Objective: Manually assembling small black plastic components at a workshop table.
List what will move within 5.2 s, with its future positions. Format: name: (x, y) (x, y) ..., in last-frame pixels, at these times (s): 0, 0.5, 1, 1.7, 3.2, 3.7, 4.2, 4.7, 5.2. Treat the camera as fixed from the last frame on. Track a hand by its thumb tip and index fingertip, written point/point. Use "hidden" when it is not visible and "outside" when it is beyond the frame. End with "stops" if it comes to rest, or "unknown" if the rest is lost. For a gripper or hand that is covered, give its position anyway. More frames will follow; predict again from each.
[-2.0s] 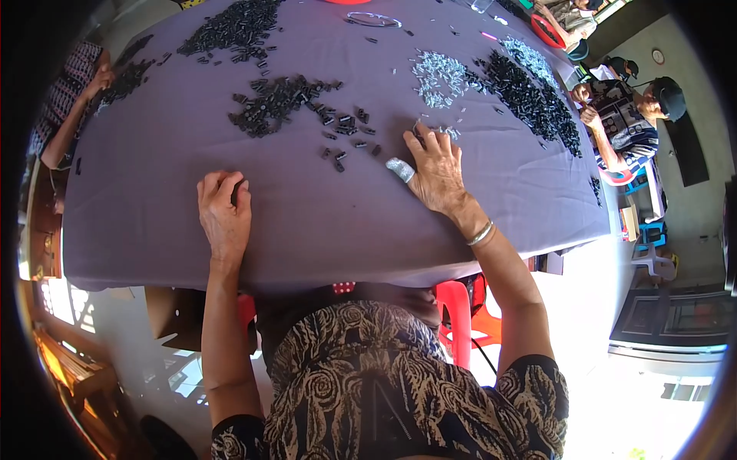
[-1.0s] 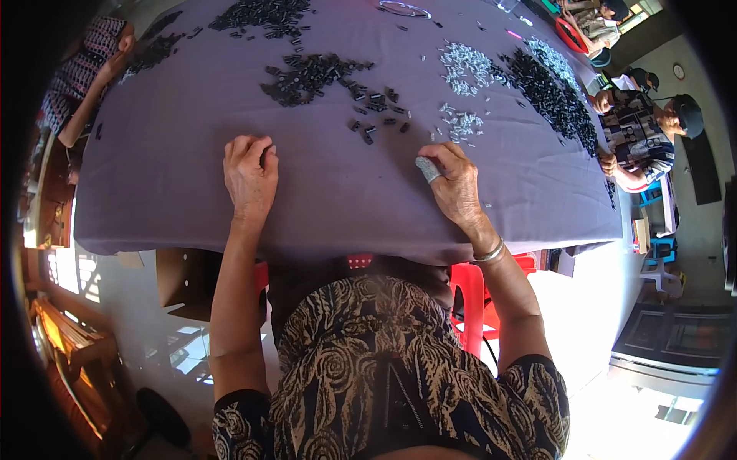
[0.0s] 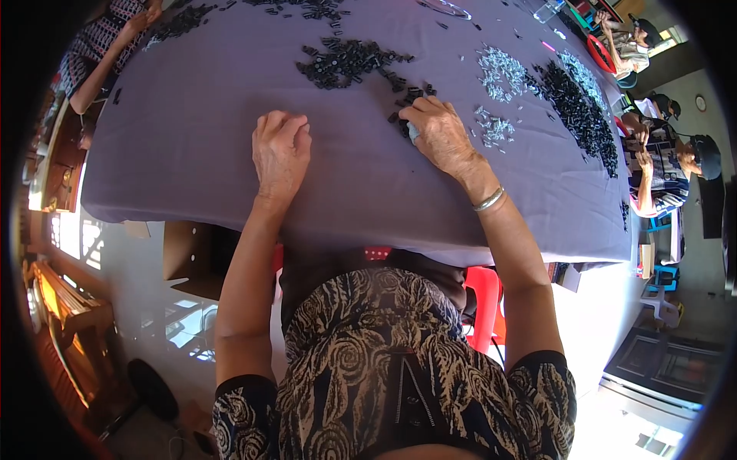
small black plastic shell: hidden (407, 120) (394, 136) (382, 149) (383, 152) (382, 152) (376, 147) (366, 138) (369, 140)
left hand: (303, 129)/(304, 120) (309, 128)/(311, 118) (388, 153)/(389, 133) (379, 156)/(382, 143) (383, 160)/(384, 149) (381, 158)/(383, 149) (376, 153)/(377, 141) (364, 146)/(366, 135) (367, 146)/(370, 136)
right hand: (426, 132)/(406, 117) (421, 127)/(411, 117) (397, 146)/(399, 137) (394, 162)/(390, 152) (394, 144)/(394, 142) (391, 148)/(391, 145) (397, 162)/(387, 143) (448, 144)/(448, 136) (424, 103)/(412, 92)

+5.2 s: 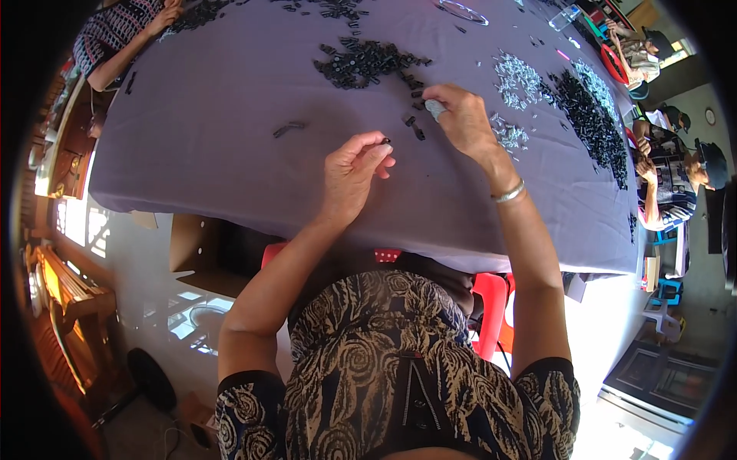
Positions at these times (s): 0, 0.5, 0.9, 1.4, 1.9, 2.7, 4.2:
small black plastic shell: (386, 141) (389, 141) (386, 139) (388, 142) (383, 141) (391, 144) (296, 123)
small black plastic piece: hidden (413, 99) (396, 131) (395, 138) (387, 138) hidden hidden
left hand: (384, 147)/(387, 137) (389, 148)/(391, 137) (386, 147)/(387, 135) (389, 150)/(391, 140) (385, 149)/(388, 139) (390, 152)/(393, 137) (294, 128)/(292, 118)
right hand: (442, 107)/(430, 96) (424, 106)/(415, 99) (407, 133)/(401, 124) (407, 137)/(401, 130) (397, 137)/(394, 132) (400, 124)/(391, 155) (447, 139)/(449, 133)

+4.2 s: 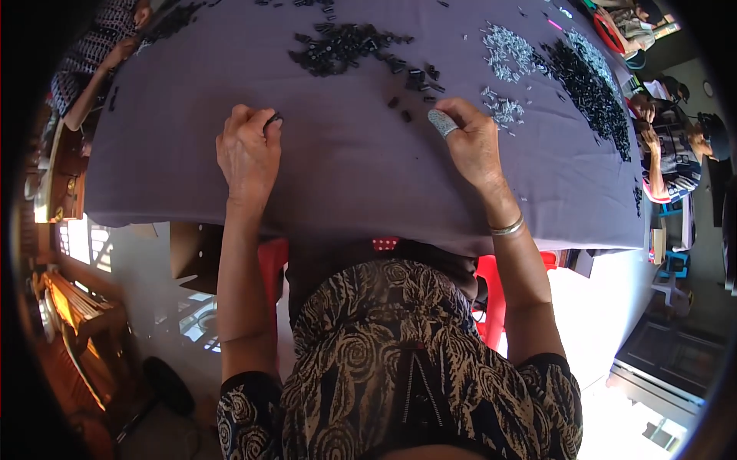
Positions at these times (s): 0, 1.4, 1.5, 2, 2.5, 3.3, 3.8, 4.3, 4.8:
small black plastic shell: hidden (376, 147) (374, 144) (371, 137) (387, 143) (382, 135) (377, 131) (380, 137) (380, 141)
left hand: (274, 124)/(271, 113) (378, 153)/(380, 135) (376, 152)/(376, 139) (368, 136)/(379, 137) (382, 142)/(394, 135) (381, 142)/(384, 126) (376, 139)/(374, 116) (377, 143)/(381, 127) (377, 143)/(387, 135)
right hand: (435, 118)/(436, 111) (403, 142)/(388, 129) (398, 136)/(388, 127) (530, 195)/(533, 191) (503, 175)/(503, 172) (397, 129)/(392, 127) (396, 122)/(393, 122) (388, 137)/(389, 132) (389, 138)/(385, 135)

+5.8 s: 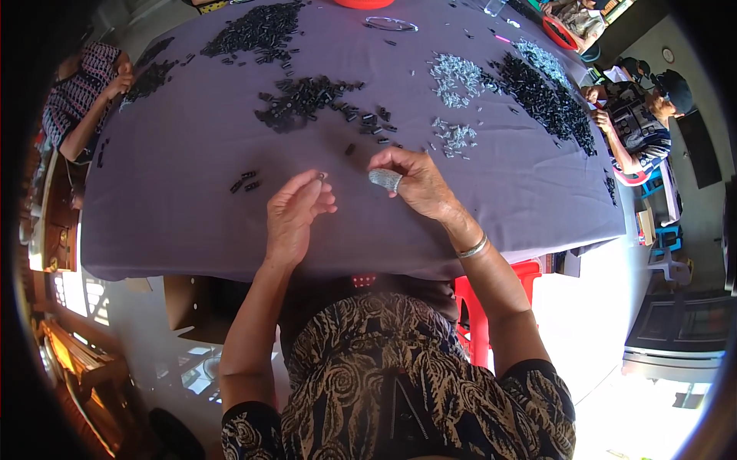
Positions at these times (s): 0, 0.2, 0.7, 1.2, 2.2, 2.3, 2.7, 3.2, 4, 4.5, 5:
handful of black plastic pieces: hidden hidden hidden (336, 93) (341, 95) (336, 95) (335, 125) (373, 139) hidden hidden hidden
small black plastic piece: hidden hidden hidden hidden hidden hidden hidden hidden (342, 149) (328, 165) (326, 169)
right hand: (378, 174)/(375, 169) (408, 157)/(404, 152) (455, 147)/(444, 139) (406, 142)/(406, 137) (352, 102)/(351, 94) (343, 100)/(344, 91) (341, 128)/(339, 121) (368, 117)/(366, 113) (350, 152)/(352, 146) (331, 159)/(332, 156) (333, 166)/(328, 160)

